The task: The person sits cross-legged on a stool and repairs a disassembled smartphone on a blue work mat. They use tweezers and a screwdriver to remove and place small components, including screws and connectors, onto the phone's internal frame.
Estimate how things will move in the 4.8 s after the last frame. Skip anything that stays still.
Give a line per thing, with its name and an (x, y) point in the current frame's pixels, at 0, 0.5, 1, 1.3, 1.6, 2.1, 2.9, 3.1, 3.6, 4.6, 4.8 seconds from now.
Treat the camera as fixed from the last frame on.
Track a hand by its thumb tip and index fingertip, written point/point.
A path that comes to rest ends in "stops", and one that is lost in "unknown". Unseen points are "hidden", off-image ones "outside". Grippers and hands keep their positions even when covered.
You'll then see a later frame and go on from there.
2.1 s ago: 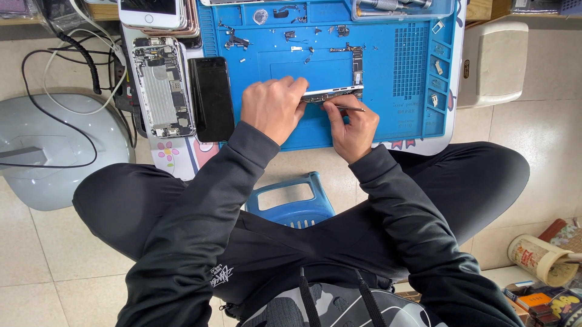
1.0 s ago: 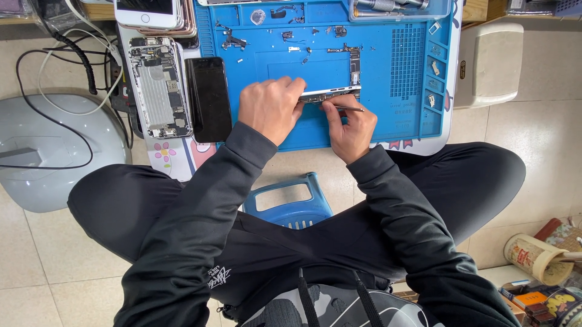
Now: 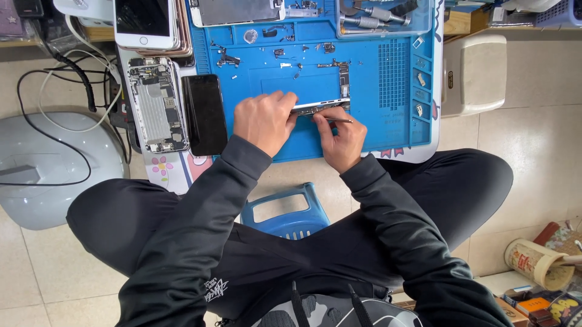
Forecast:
curved metal tweezers: (332, 119) (333, 118) (344, 122) (410, 122) (363, 144) (348, 148) stops
silver precision screwdriver: (383, 15) (383, 15) (383, 15) (383, 15) (383, 15) (397, 9) (397, 55) (321, 107) (289, 105) (275, 113) (275, 113)
right hand: (319, 114)/(318, 117) (318, 113)/(318, 117) (326, 116)/(321, 119) (393, 116)/(390, 115) (359, 146)/(363, 141) (410, 28)/(406, 21) (410, 66)/(412, 64) (339, 113)/(338, 111) (319, 111)/(319, 111) (314, 114)/(316, 114) (313, 115)/(314, 114)

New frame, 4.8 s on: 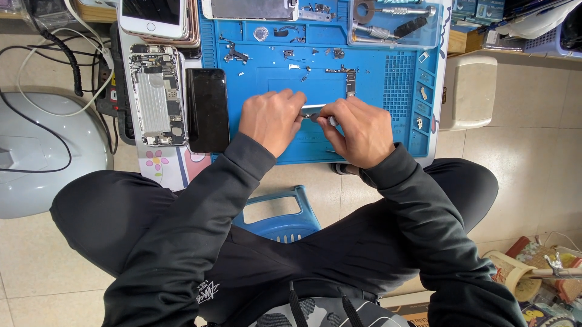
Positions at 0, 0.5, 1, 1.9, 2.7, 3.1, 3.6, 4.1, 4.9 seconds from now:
opened white smartphone with raised screen: (310, 111) (306, 107) (305, 108) (306, 109) (304, 110) (305, 110) (304, 110) (298, 107) (297, 107)
silver precision screwdriver: (326, 119) (309, 113) (308, 113) (311, 113) hidden hidden hidden hidden (321, 116)
left hand: (295, 113)/(294, 115) (295, 111)/(294, 112) (290, 106)/(292, 111) (292, 108)/(293, 114) (292, 122)/(298, 103) (296, 122)/(295, 106) (298, 125)/(298, 100) (277, 110)/(287, 87) (285, 111)/(279, 103)
right hand: (322, 119)/(324, 118) (315, 105)/(311, 104) (311, 101)/(307, 101) (316, 103)/(309, 99) (316, 105)/(309, 106) (316, 100)/(309, 100) (305, 108)/(306, 97) (307, 98)/(307, 89) (312, 115)/(316, 113)

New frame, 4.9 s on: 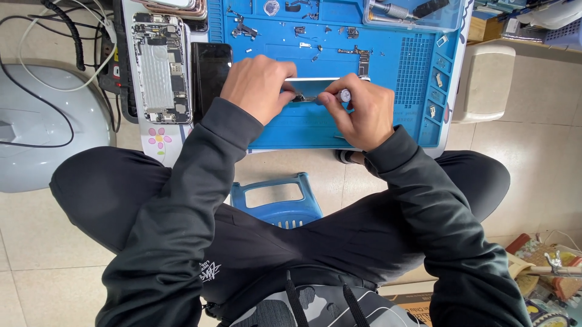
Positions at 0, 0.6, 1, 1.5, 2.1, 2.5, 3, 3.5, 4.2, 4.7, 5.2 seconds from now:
curved metal tweezers: (351, 142) (351, 142) (351, 142) (351, 142) (351, 142) (351, 142) (351, 142) (351, 142) (351, 142) (360, 141) (428, 41)
silver precision screwdriver: (335, 96) (329, 97) (327, 97) (325, 97) (309, 101) (357, 94) outside outside (422, 1) stops
left hand: (294, 92)/(289, 84) (293, 91)/(287, 82) (295, 91)/(287, 83) (294, 92)/(286, 83) (291, 93)/(289, 89) (295, 103)/(301, 78) (299, 102)/(293, 86) (298, 101)/(287, 90) (290, 99)/(301, 77) (290, 99)/(303, 79) (300, 103)/(293, 85)
right hand: (323, 96)/(328, 94) (317, 94)/(324, 93) (315, 96)/(323, 94) (312, 95)/(321, 93) (296, 99)/(312, 99) (340, 83)/(343, 84) outside (429, 0)/outside (388, 91)/(388, 88) (368, 144)/(367, 138) (414, 41)/(422, 39)

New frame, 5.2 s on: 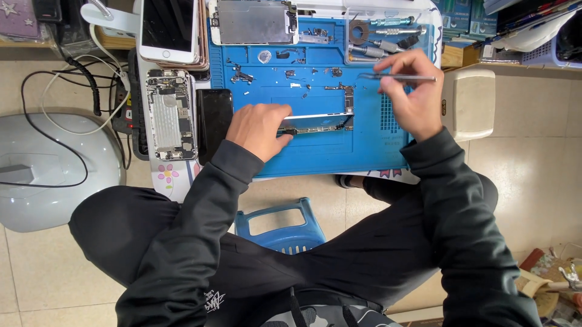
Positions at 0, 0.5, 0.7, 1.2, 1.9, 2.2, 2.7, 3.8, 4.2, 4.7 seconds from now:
curved metal tweezers: (398, 77) (389, 38) (382, 40) (357, 47) (352, 48) (352, 48) (351, 49) (350, 96) (371, 92) (349, 125)
left hand: (293, 136)/(285, 121) (295, 124)/(293, 121) (293, 121)/(291, 118) (296, 118)/(290, 115) (301, 107)/(282, 127) (301, 104)/(285, 126) (298, 102)/(309, 95) (305, 106)/(310, 106) stops
right hand: (385, 79)/(391, 77) (371, 45)/(372, 40) (369, 36)/(375, 38) (344, 50)/(345, 41) (340, 48)/(340, 47) (340, 48)/(339, 47) (339, 48)/(338, 48) (334, 98)/(331, 99) (352, 92)/(348, 91) (337, 119)/(328, 116)

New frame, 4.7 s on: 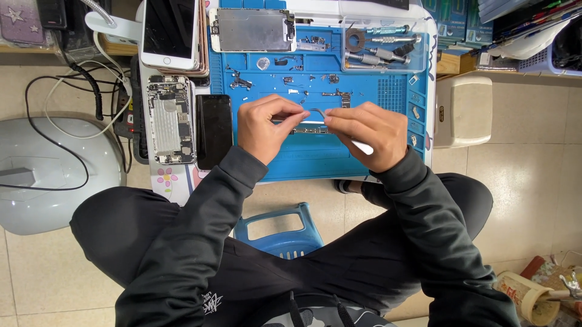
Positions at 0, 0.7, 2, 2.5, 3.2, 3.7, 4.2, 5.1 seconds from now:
curved metal tweezers: (344, 131) (336, 134) (355, 142) (324, 152) (321, 148) (320, 148) (321, 148) (376, 154)
left hand: (303, 112)/(303, 110) (301, 112)/(305, 110) (300, 107)/(303, 108) (300, 106)/(297, 127) (297, 105)/(290, 132) stops
right hand: (333, 124)/(323, 122) (334, 128)/(318, 129) (335, 137)/(330, 134) (313, 145)/(308, 140) (310, 143)/(307, 138) (311, 142)/(308, 137) (311, 143)/(307, 139) (359, 147)/(355, 154)

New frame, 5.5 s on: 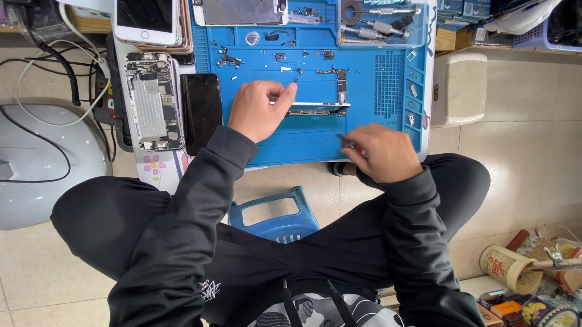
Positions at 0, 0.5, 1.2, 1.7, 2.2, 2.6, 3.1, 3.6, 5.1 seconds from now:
curved metal tweezers: (351, 144) (328, 154) stops
silver precision screwdriver: (383, 27) (383, 27) (380, 28) (405, 47) (308, 109) (305, 108) stops
right hand: (349, 147)/(352, 144) (338, 146)/(341, 144) (394, 29)/(399, 27) (428, 28)/(413, 36) (307, 106)/(308, 108) (303, 105)/(305, 106) (301, 109)/(302, 107) stops

